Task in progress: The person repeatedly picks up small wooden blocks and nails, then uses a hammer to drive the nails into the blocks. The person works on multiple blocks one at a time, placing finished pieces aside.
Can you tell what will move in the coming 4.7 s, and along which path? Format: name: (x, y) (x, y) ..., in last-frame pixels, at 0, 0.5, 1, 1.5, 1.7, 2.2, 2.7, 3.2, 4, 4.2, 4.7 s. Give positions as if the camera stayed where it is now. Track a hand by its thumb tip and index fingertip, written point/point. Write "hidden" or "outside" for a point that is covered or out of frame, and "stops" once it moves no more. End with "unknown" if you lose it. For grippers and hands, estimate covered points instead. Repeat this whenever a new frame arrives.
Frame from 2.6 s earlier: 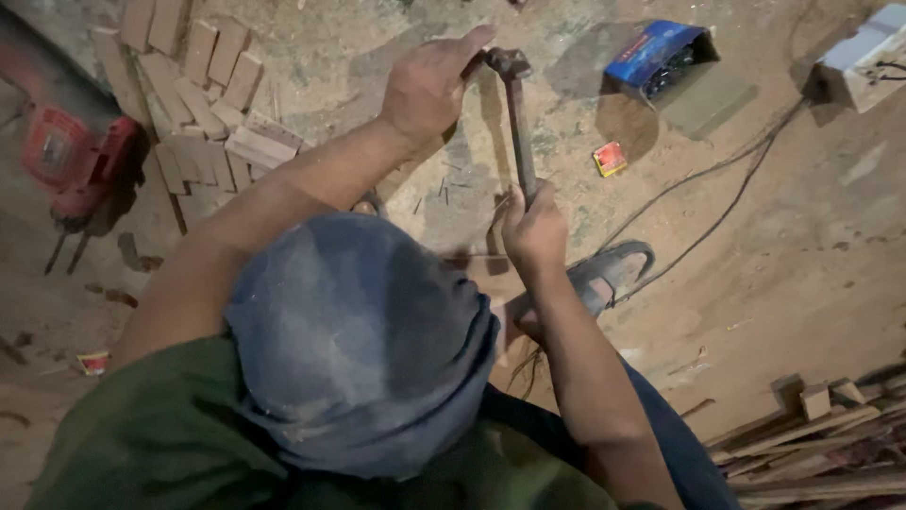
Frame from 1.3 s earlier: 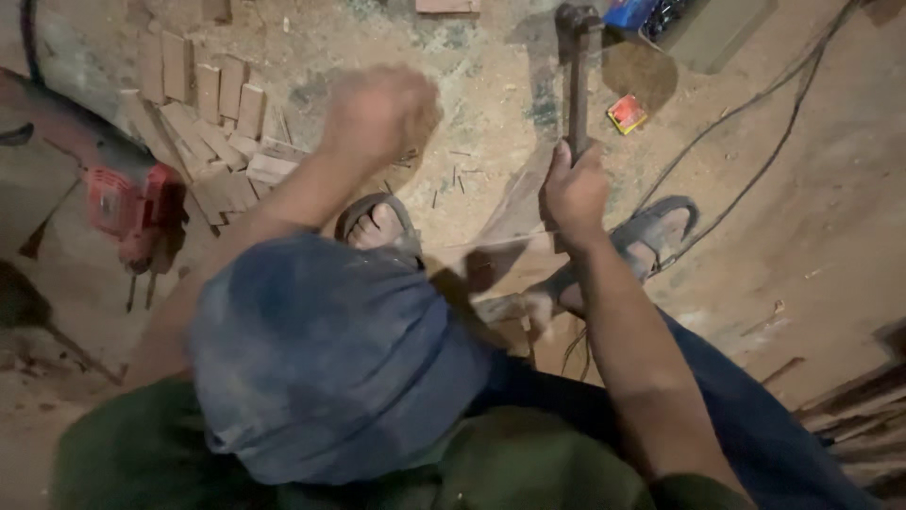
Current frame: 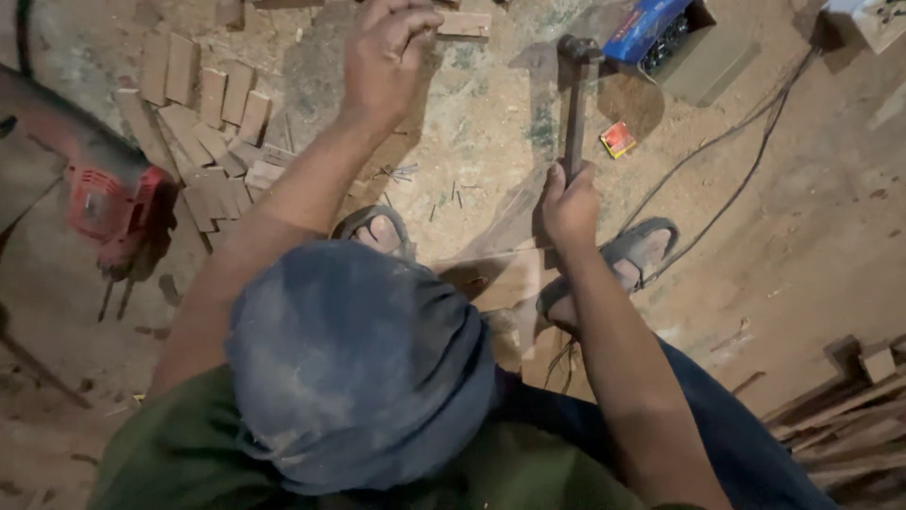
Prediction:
hammer: (575, 113) (576, 111) (574, 112) (572, 117) (572, 115) (542, 112) (500, 96) (493, 92) (567, 120) (594, 158) (571, 115)
small wooden block: (462, 24) (462, 24) (462, 24) (462, 24) (462, 24) (462, 24) hidden hidden (453, 49) (404, 47) (281, 40)
left hand: (424, 31)/(432, 16) (424, 21)/(421, 12) (428, 29)/(424, 20) (435, 34)/(435, 20) (439, 32)/(434, 22) (440, 42)/outside (447, 36)/outside (440, 32)/outside (437, 74)/(449, 36) (319, 44)/(307, 2) (358, 194)/(336, 151)
right hand: (556, 166)/(568, 162) (555, 170)/(572, 168) (554, 170)/(569, 167) (552, 171)/(572, 170) (553, 173)/(570, 173) (532, 178)/(549, 168) (509, 167)/(526, 161) (498, 168)/(516, 159) (548, 186)/(562, 190) (566, 198)/(583, 182) (556, 164)/(571, 157)

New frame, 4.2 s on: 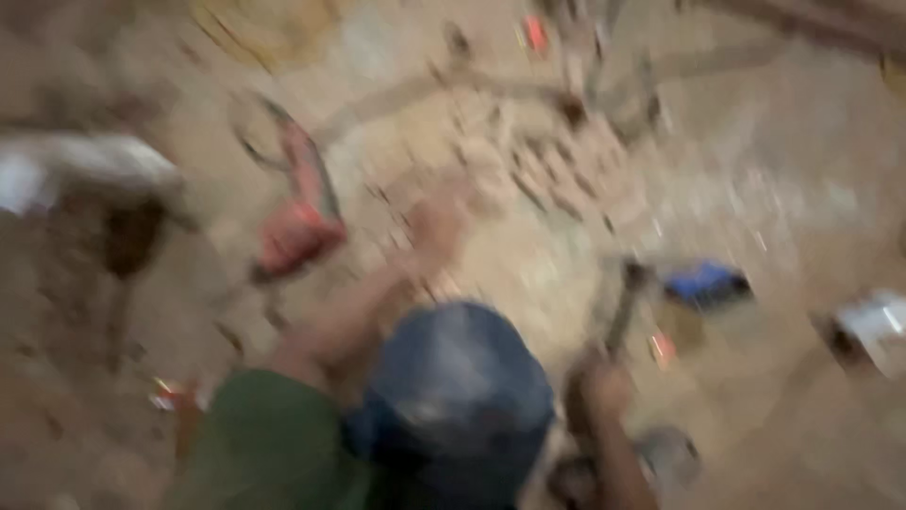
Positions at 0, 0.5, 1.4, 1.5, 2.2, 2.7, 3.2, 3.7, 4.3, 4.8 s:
hammer: (621, 319) (612, 280) (612, 281) (614, 281) (613, 282) (608, 278) (608, 276) (613, 298) (610, 280) (612, 279)
small wooden block: (521, 191) (444, 160) (468, 164) (504, 162) (506, 152) stops
small wooden block: (356, 145) (356, 145) hidden hidden (366, 149) (535, 225) (524, 200) stops
left hand: (468, 171)/(473, 147) (441, 275)/(441, 238) (466, 167)/(455, 118) (482, 157)/(466, 105) (391, 156)/(377, 146) (532, 215)/(542, 199) (496, 261)/(499, 250) (536, 240)/(539, 235) (533, 196)/(539, 190) (530, 200)/(542, 174)
right hand: (591, 342)/(607, 336) (591, 312)/(604, 311) (593, 313)/(605, 315) (594, 315)/(604, 318) (595, 314)/(603, 318) (590, 312)/(601, 316) (587, 311)/(599, 312) (591, 329)/(603, 333) (588, 313)/(599, 314) (589, 316)/(600, 316)

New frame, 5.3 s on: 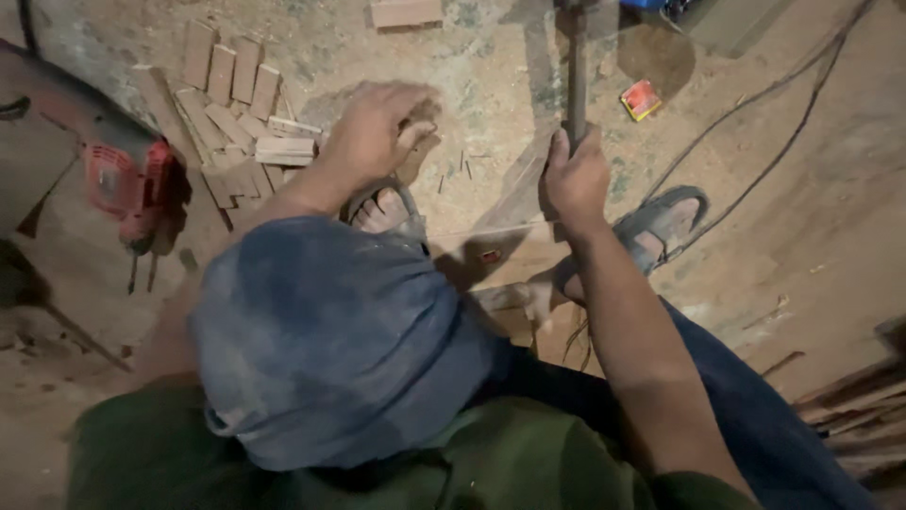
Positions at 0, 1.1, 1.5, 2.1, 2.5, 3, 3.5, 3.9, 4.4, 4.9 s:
hammer: (576, 71) (568, 78) (573, 80) (568, 76) (570, 81) (522, 86) (505, 75) (493, 72) (500, 68) (509, 77)
left hand: (422, 127)/(424, 103) (402, 77)/(404, 70) (400, 37)/(396, 9) (402, 18)/outside (407, 28)/outside (427, 17)/outside (428, 9)/outside (436, 10)/outside (435, 2)/outside (439, 10)/outside
right hand: (559, 132)/(574, 129) (556, 148)/(570, 135) (556, 135)/(573, 132) (553, 137)/(570, 131) (557, 142)/(572, 136) (527, 146)/(537, 133) (513, 136)/(529, 119) (505, 134)/(520, 117) (508, 133)/(522, 118) (513, 138)/(530, 121)

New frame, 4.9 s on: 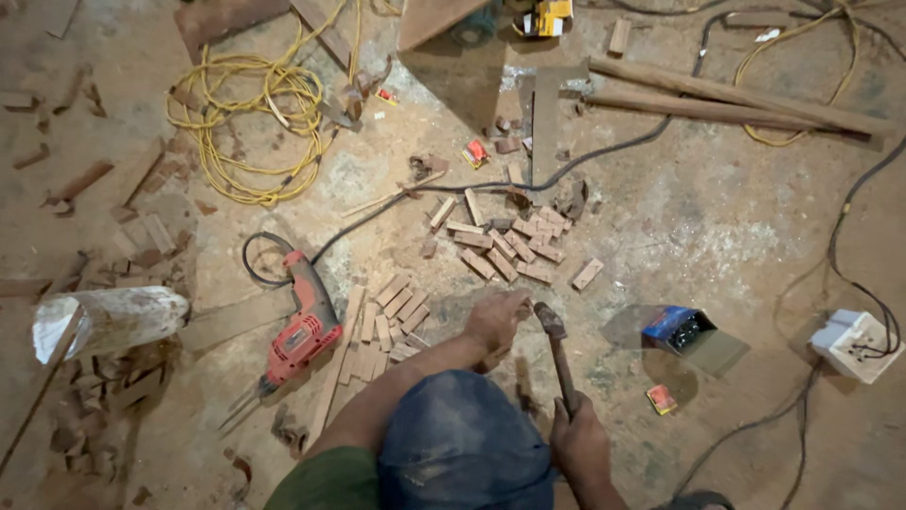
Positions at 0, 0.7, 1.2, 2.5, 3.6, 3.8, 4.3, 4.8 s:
hammer: (561, 363) (573, 360) (573, 370) (603, 359) (604, 360) (594, 388) (596, 368) (599, 370)
small wooden block: hidden (521, 302) (528, 314) (540, 298) stops
left hand: (524, 315)/(527, 297) (517, 312)/(518, 295) (520, 319)/(518, 302) (528, 307)/(529, 293) (525, 386)/(526, 385) (524, 340)/(524, 337) (533, 341)/(537, 330) (514, 305)/(511, 293)
right hand: (559, 403)/(571, 396) (566, 399)/(578, 393) (568, 405)/(582, 404) (584, 396)/(597, 394) (597, 402)/(605, 401) (586, 414)/(591, 420) (593, 405)/(602, 413) (594, 407)/(606, 408)

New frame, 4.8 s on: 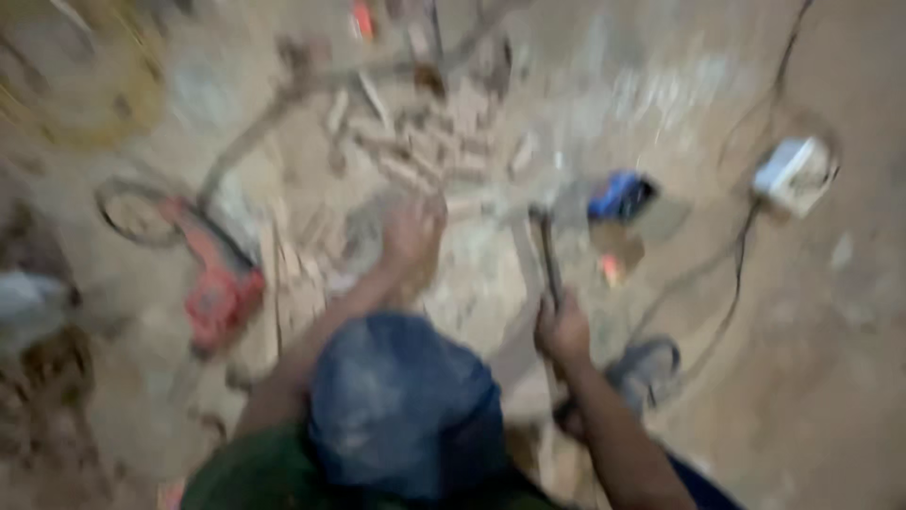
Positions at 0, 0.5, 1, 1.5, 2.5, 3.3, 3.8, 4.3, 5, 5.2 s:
hammer: (546, 262) (546, 254) (546, 256) (540, 255) (498, 251) (503, 248) (499, 249) (544, 255) (533, 266) (533, 267)
small wooden block: (462, 207) (462, 207) (462, 207) (462, 207) (474, 199) (470, 200) (470, 202) (405, 194) (387, 185) (387, 185)
small wooden block: (305, 217) (305, 217) (305, 217) (305, 217) (305, 217) (305, 217) (305, 217) (305, 217) (273, 233) (294, 228)
left hand: (443, 215)/(438, 201) (441, 206)/(435, 178) (442, 206)/(445, 184) (452, 211)/(453, 196) (456, 211)/(457, 190) (453, 215)/(449, 187) (451, 216)/(446, 184) (394, 204)/(388, 182) (317, 235)/(293, 214) (334, 239)/(325, 224)
right hand: (545, 301)/(557, 297) (540, 294)/(552, 290) (542, 295)/(553, 293) (537, 297)/(548, 290) (511, 298)/(524, 290) (517, 299)/(530, 289) (511, 298)/(523, 289) (539, 296)/(553, 293) (532, 305)/(545, 302) (532, 304)/(542, 302)

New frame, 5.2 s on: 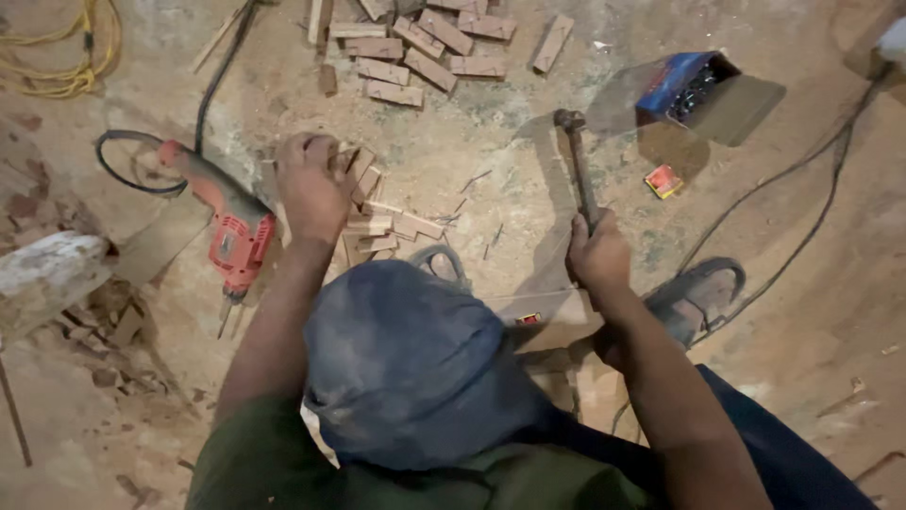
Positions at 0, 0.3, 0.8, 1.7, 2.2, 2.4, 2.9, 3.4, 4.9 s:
hammer: (580, 173) (582, 177) (579, 170) (584, 167) (582, 163) (582, 163) (576, 155) (563, 154) (607, 140)
small wooden block: (300, 150) (469, 133) (484, 109) (484, 109) (484, 109) (484, 109) hidden hidden hidden
small metal nail: hidden hidden hidden hidden (473, 133) (489, 107) (487, 99) hidden hidden
left hand: (346, 159)/(334, 142) (474, 139)/(478, 115) (464, 189)/(456, 184) (463, 185)/(453, 174) (471, 142)/(473, 130) (482, 111)/(490, 97) (479, 106)/(482, 85) (482, 109)/(486, 86) (503, 104)/(514, 87)
right hand: (577, 218)/(591, 213) (578, 220)/(591, 216) (576, 217)/(592, 215) (580, 213)/(593, 207) (577, 211)/(592, 209) (580, 214)/(595, 209) (572, 207)/(592, 192) (560, 207)/(579, 191) (592, 190)/(606, 188)

